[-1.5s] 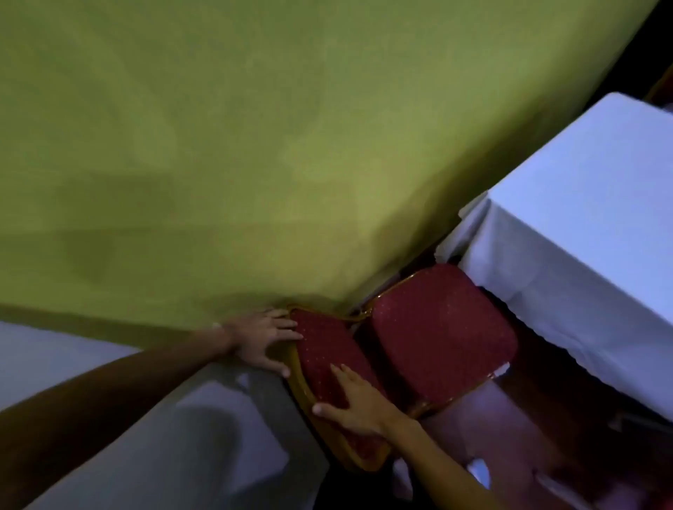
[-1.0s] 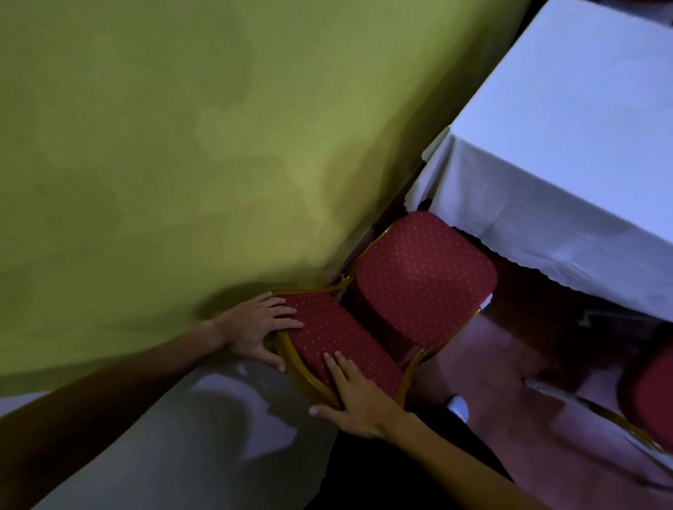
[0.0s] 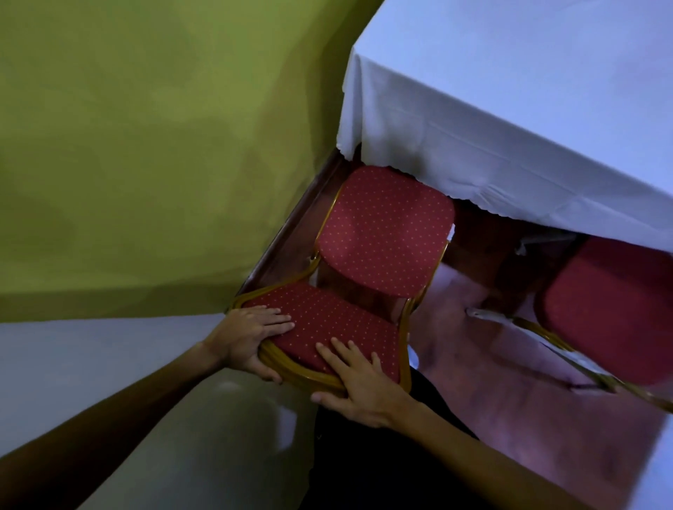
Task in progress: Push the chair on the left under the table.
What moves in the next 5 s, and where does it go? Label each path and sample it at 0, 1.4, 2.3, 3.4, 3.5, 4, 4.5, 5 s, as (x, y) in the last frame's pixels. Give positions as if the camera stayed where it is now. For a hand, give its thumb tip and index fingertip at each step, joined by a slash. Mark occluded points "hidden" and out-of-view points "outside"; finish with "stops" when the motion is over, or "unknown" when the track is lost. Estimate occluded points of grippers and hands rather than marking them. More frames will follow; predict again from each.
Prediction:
red padded chair with gold frame: (366, 277) (389, 271) (397, 259) (388, 259) stops
red padded chair with gold frame: (620, 321) (620, 321) (620, 321) (620, 321) (620, 321) (620, 321) (620, 321) outside
left hand: (283, 380)/(292, 325) (329, 359)/(331, 306) (335, 334)/(327, 273) (450, 424)/(417, 347) (502, 447)/(455, 364) outside outside outside
right hand: (312, 394)/(320, 341) (354, 372)/(372, 334) (364, 360)/(386, 331) (459, 435)/(460, 370) (503, 456)/(499, 387) outside outside outside

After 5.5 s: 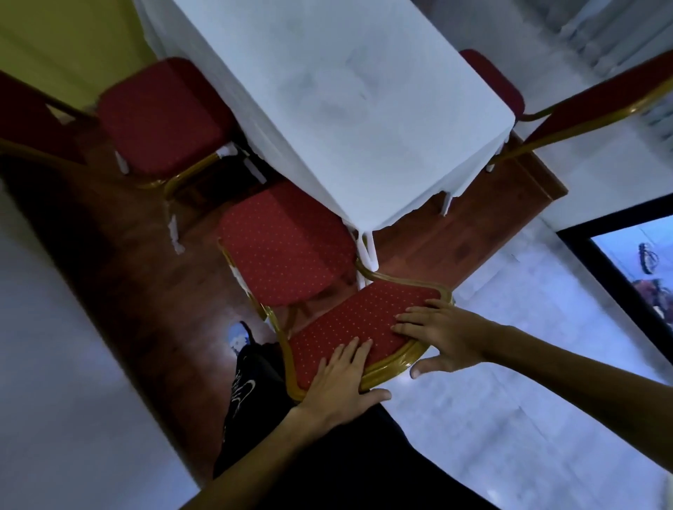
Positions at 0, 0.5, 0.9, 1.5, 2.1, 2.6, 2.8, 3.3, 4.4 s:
red padded chair with gold frame: (321, 284) (316, 287) (307, 289) (267, 298) (214, 284) (184, 250) (165, 237) (145, 211) (134, 206)
left hand: (392, 390)/(369, 336) (387, 380)/(364, 334) (353, 394)/(337, 343) (215, 432)/(232, 368) (52, 384)/(109, 333) outside/(57, 274) outside/(27, 246) outside/(6, 204) outside/(21, 227)
right hand: (408, 368)/(393, 324) (405, 369)/(382, 323) (375, 384)/(361, 336) (236, 425)/(262, 376) (57, 391)/(127, 348) outside/(67, 295) outside/(22, 270) outside/(4, 226) outside/(22, 254)

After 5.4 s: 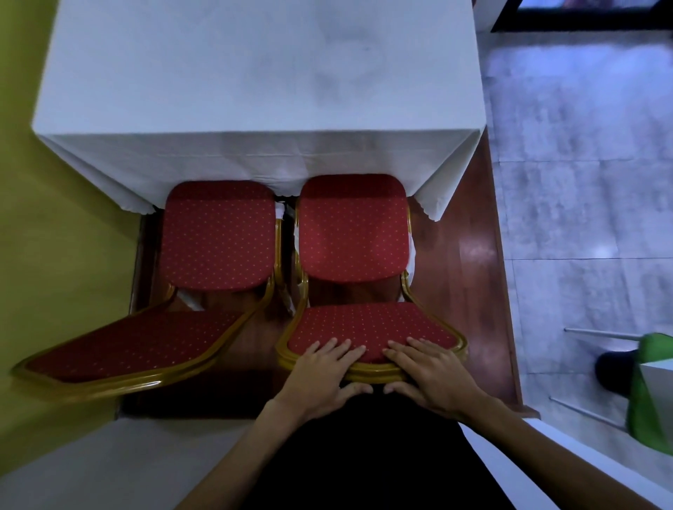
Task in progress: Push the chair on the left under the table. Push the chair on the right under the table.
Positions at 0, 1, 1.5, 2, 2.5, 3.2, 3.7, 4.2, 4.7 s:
red padded chair with gold frame: (355, 279) outside stops
left hand: (371, 385)/(362, 342) (535, 342)/(508, 315) (617, 171)/(575, 137) outside outside outside outside outside outside
right hand: (385, 385)/(388, 354) (548, 341)/(537, 317) (637, 154)/(628, 144) outside outside outside outside outside outside

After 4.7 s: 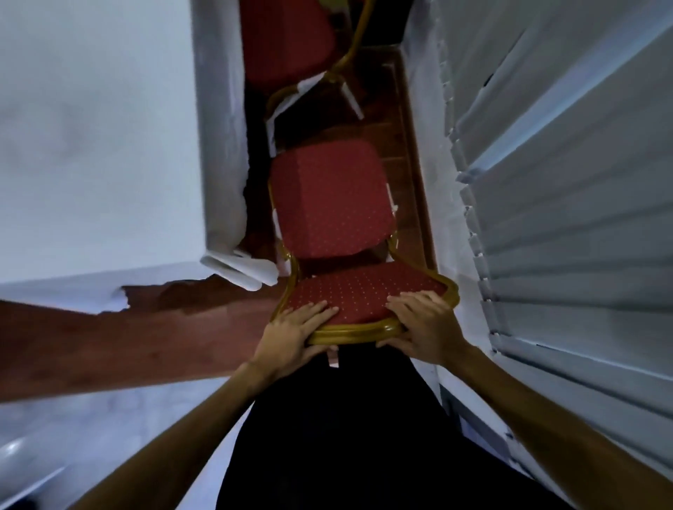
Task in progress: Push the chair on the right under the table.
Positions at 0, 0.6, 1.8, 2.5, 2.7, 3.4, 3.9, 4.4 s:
red padded chair with gold frame: (342, 247) (348, 231) (362, 195) (332, 193) (329, 186) (306, 163) (321, 142) (336, 139)
left hand: (336, 346)/(336, 306) (356, 316)/(347, 281) (412, 222)/(389, 196) (394, 191)/(359, 184) (397, 167)/(362, 165) (365, 96)/(332, 109) (389, 66)/(357, 88) (423, 62)/(392, 71)
right hand: (378, 337)/(389, 302) (396, 301)/(415, 274) (450, 187)/(462, 174) (411, 147)/(417, 125) (408, 126)/(412, 104) (364, 40)/(359, 37) (392, 23)/(365, 39) outside/(390, 10)

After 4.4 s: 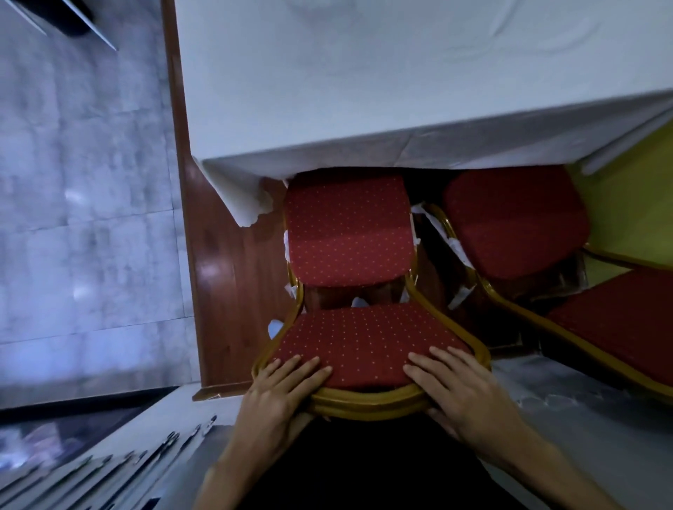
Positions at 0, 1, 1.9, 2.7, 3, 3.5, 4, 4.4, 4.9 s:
red padded chair with gold frame: (354, 289) (361, 286) (359, 299) stops
red padded chair with gold frame: (547, 268) (547, 268) (547, 268) (547, 268) (547, 268) (547, 268) (547, 268) (561, 268) (562, 270)
left hand: (319, 409)/(328, 368) (337, 434)/(347, 382) (359, 458)/(353, 402) (378, 455)/(356, 398) (378, 451)/(354, 400) (419, 438)/(390, 383) (669, 403)/(621, 349) outside outside
right hand: (432, 416)/(414, 367) (448, 416)/(425, 376) (448, 459)/(423, 416) (439, 436)/(416, 396) (441, 440)/(419, 388) (486, 413)/(457, 364) outside/(661, 334) outside outside

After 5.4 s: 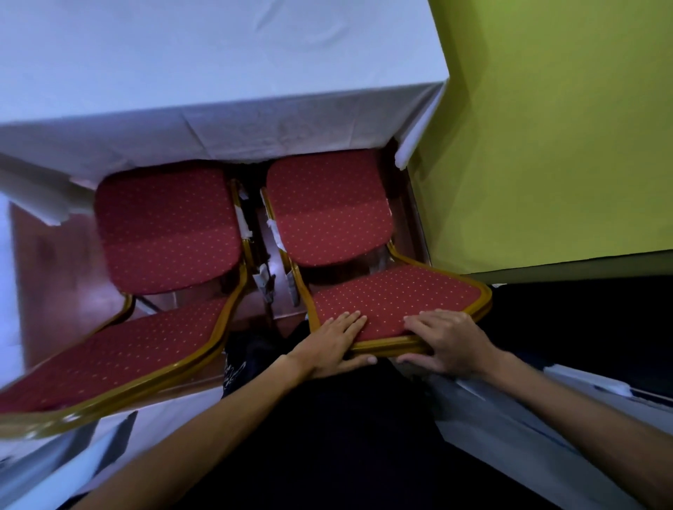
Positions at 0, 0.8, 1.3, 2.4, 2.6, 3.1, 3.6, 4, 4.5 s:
red padded chair with gold frame: (352, 256) (332, 267) (338, 263) (339, 257) (341, 258) (334, 259) stops
left hand: (374, 359)/(363, 313) (348, 377)/(340, 332) (381, 363)/(363, 322) (379, 353)/(363, 313) (347, 347)/(335, 305) (122, 361)/(145, 319) (66, 381)/(93, 353) (66, 400)/(91, 368) (73, 404)/(96, 375)
right hand: (400, 356)/(410, 326) (387, 376)/(387, 339) (418, 357)/(413, 322) (417, 351)/(412, 311) (398, 350)/(392, 303) (152, 350)/(168, 312) (89, 365)/(133, 341) (74, 391)/(131, 357) (98, 383)/(139, 362)

